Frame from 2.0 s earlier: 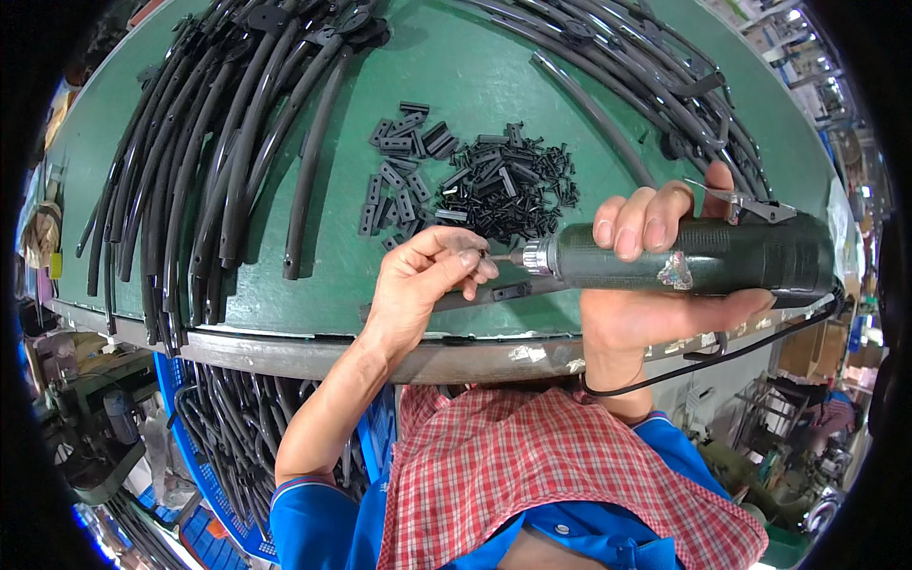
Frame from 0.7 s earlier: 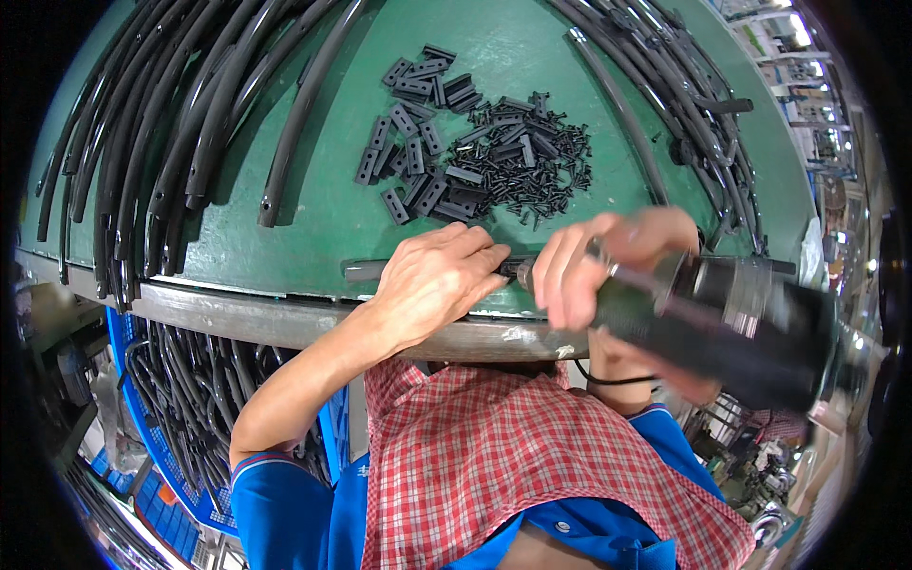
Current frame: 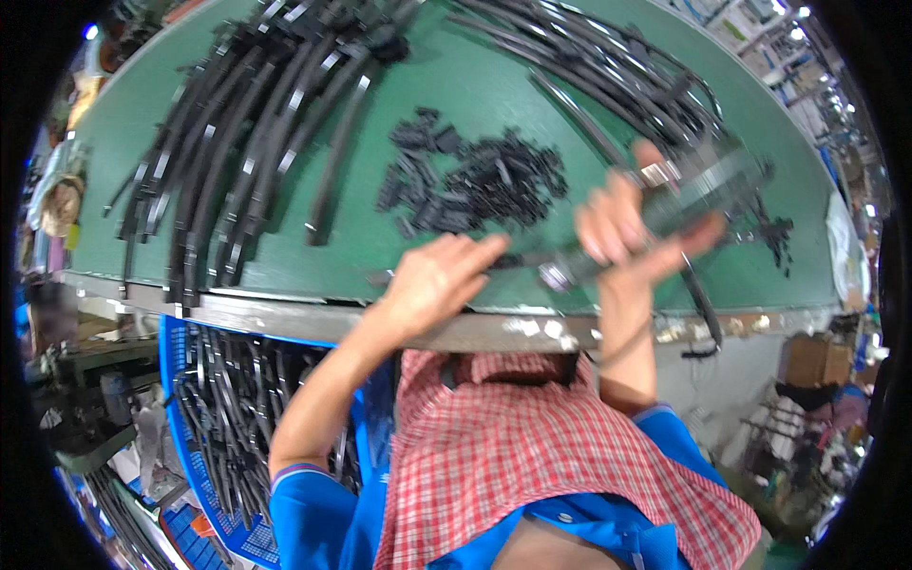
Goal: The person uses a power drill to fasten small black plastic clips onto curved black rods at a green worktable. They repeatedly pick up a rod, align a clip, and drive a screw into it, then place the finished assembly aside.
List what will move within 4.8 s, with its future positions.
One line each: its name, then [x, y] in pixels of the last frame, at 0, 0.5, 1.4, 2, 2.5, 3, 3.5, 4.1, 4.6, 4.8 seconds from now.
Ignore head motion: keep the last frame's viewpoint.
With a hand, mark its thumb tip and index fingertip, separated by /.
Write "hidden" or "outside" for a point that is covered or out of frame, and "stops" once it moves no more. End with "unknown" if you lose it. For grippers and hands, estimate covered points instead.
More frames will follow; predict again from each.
dark green power drill: [658, 217] [661, 317] [678, 333] [677, 152] [678, 193] [683, 201] stops
curved black rod: [549, 258] [349, 30] hidden hidden hidden hidden hidden hidden hidden hidden
curved black rod: [613, 154] [613, 154] [674, 243] [610, 232] [593, 197] stops
left hand: [481, 280]/[502, 240] [284, 148]/[275, 120] [603, 230]/[608, 208] [546, 264]/[537, 242] [537, 234]/[535, 216] [538, 242]/[538, 225] [537, 242]/[541, 228] [540, 257]/[549, 241] [539, 260]/[547, 247] [536, 260]/[545, 249]
right hand: [733, 234]/[639, 136] [701, 309]/[670, 274] [708, 347]/[684, 288] [697, 163]/[661, 116] [753, 212]/[697, 135] [755, 223]/[698, 141] [759, 220]/[709, 143] [756, 223]/[700, 140] [759, 229]/[708, 151] [754, 225]/[700, 150]

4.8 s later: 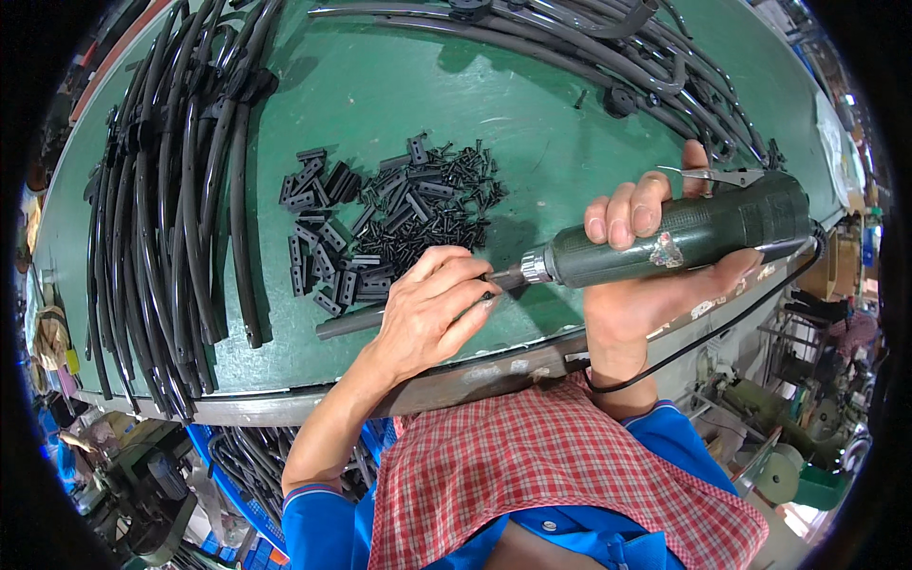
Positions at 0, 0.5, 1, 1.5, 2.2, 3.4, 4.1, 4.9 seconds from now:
dark green power drill: [667, 237] [655, 214] [608, 252] [615, 251] [619, 248] [626, 246] [612, 262] [602, 254]
curved black rod: [513, 279] [513, 279] [513, 279] [513, 279] [535, 268] [499, 275] [487, 280] [479, 279]
small black plastic clip: hidden hidden hidden [390, 127] [437, 288] [464, 289] stops
left hand: [482, 305]/[489, 290] [460, 310]/[463, 305] [370, 221]/[369, 208] [387, 131]/[384, 126] [432, 304]/[435, 270] [458, 302]/[457, 275] stops
right hand: [766, 262]/[686, 138] [727, 201]/[670, 145] [681, 221]/[618, 184] [677, 222]/[614, 189] [680, 219]/[615, 190] [734, 287]/[584, 126] [752, 315]/[631, 129] [738, 309]/[590, 122]

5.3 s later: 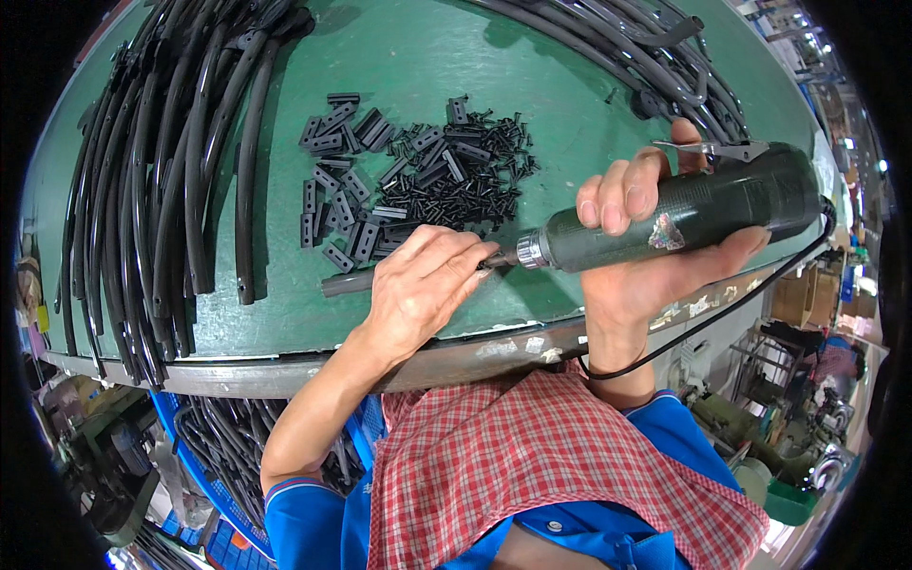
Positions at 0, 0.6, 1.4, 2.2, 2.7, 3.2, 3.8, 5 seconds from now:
dark green power drill: [670, 217] [698, 247] [621, 187] [632, 260] [679, 244] [670, 214] [739, 287] [712, 248]
curved black rod: [510, 251] [522, 251] [489, 258] [526, 244] [520, 242] [524, 254] [473, 127] hidden
small black plastic clip: [492, 262] [477, 262] [457, 264] [481, 261] [488, 261] [491, 261] hidden hidden
left hand: [476, 276]/[484, 246] [430, 223]/[448, 211] [447, 232]/[455, 218] [461, 250]/[463, 225] [476, 276]/[481, 248] [499, 316]/[496, 239] [362, 204]/[374, 164] [502, 5]/outside
right hand: [771, 245]/[677, 109] [785, 309]/[717, 136] [738, 272]/[592, 73] [677, 333]/[603, 173] [792, 316]/[710, 115] [768, 222]/[691, 117] [788, 283]/[776, 230] [749, 245]/[733, 202]

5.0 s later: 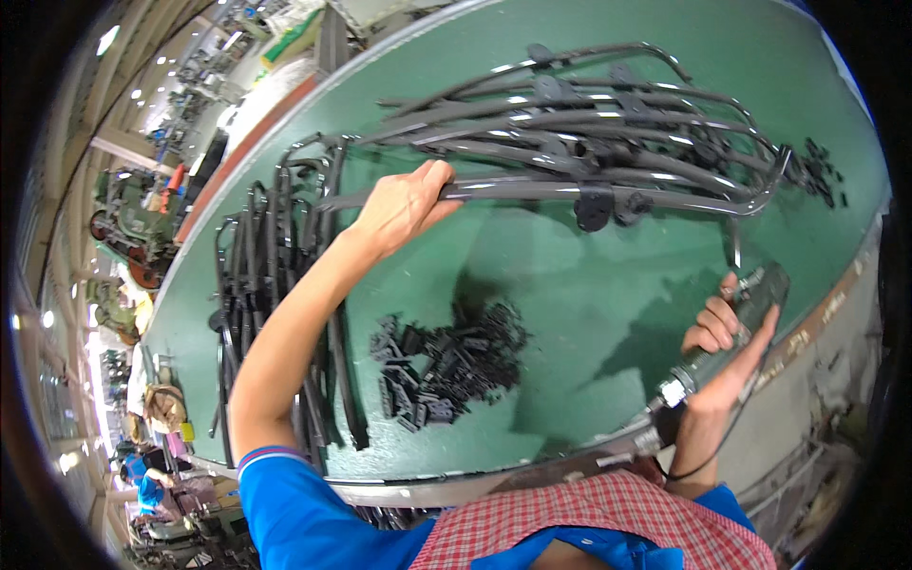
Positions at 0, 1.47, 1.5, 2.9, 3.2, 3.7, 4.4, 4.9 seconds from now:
dark green power drill: [724, 336] [616, 383] [617, 383] [504, 482] [461, 493] [515, 410] [544, 431] [532, 444]
curved black rod: [556, 190] [556, 388] [556, 388] [536, 399] [527, 407] stops
left hand: [452, 205]/[443, 180] [463, 391]/[460, 379] [467, 398]/[465, 386] [509, 425]/[498, 409] [509, 426]/[499, 413] [510, 427]/[500, 411] [504, 430]/[499, 418] [506, 429]/[493, 405]
right hand: [775, 304]/[733, 273] [665, 341]/[596, 329] [665, 341]/[596, 330] [543, 562]/[482, 387] [483, 541]/[436, 430] [546, 462]/[482, 333] [615, 503]/[520, 353] [602, 526]/[499, 365]

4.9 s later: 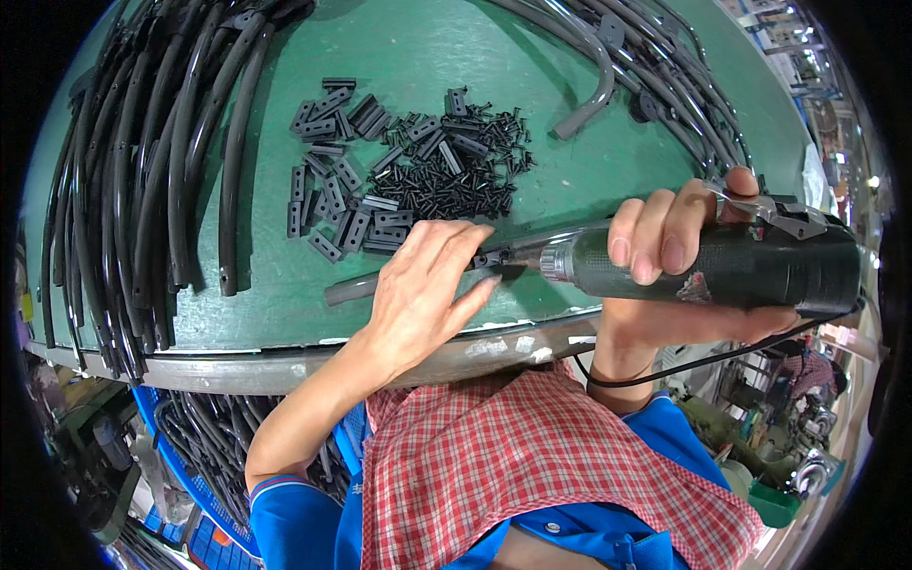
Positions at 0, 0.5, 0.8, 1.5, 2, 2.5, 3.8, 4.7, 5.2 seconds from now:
dark green power drill: [701, 265] [637, 314] [685, 231] [643, 263] [630, 267] [628, 260] [647, 238] [728, 233] [734, 238]
curved black rod: [542, 242] [515, 246] [547, 241] [91, 93] [78, 100] hidden hidden hidden hidden
curved black rod: [556, 11] [556, 11] [556, 11] [556, 11] outside [635, 6] [547, 238] stops
left hand: [487, 277]/[487, 236] [480, 280]/[475, 250] [483, 273]/[481, 244] [90, 164]/[89, 173] outside outside [522, 171]/[525, 154] [504, 165]/[518, 172] [508, 162]/[519, 188]
right hand: [794, 350]/[746, 146] [610, 337]/[524, 240] [775, 275]/[710, 123] [683, 255]/[644, 224] [665, 258]/[630, 231] [664, 249]/[627, 220] [700, 224]/[623, 174] [778, 330]/[760, 145] [788, 333]/[776, 153]

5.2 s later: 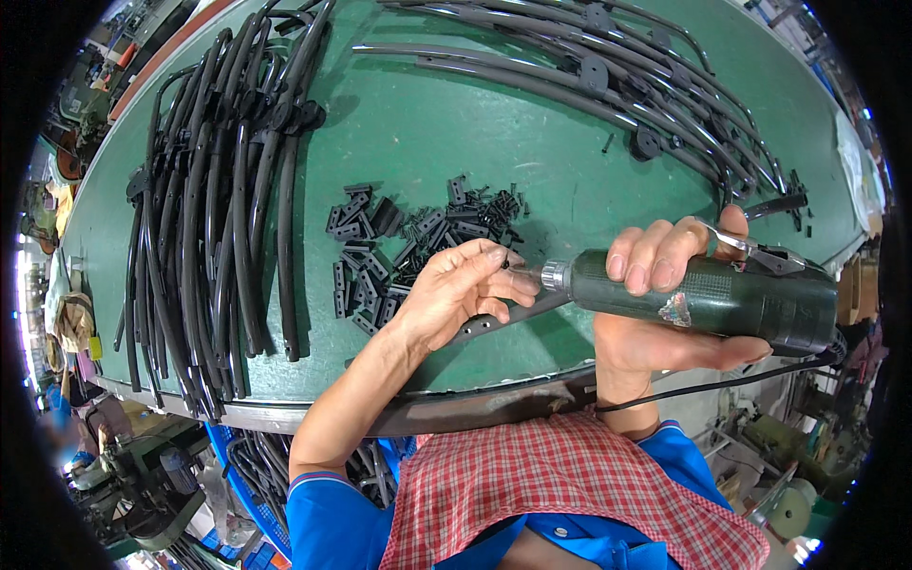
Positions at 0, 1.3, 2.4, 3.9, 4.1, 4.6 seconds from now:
dark green power drill: [691, 296] hidden [617, 282] [551, 307] [579, 273] [598, 331]
curved black rod: [549, 301] [549, 301] [564, 285] [505, 317] [515, 312] [511, 312]
small black plastic clip: hidden [457, 189] [554, 275] [483, 328] [481, 327] [474, 331]
left hand: [496, 246]/[513, 264] [462, 199]/[464, 194] [548, 291]/[546, 266] [478, 344]/[468, 329] [475, 343]/[468, 327] [479, 344]/[470, 311]

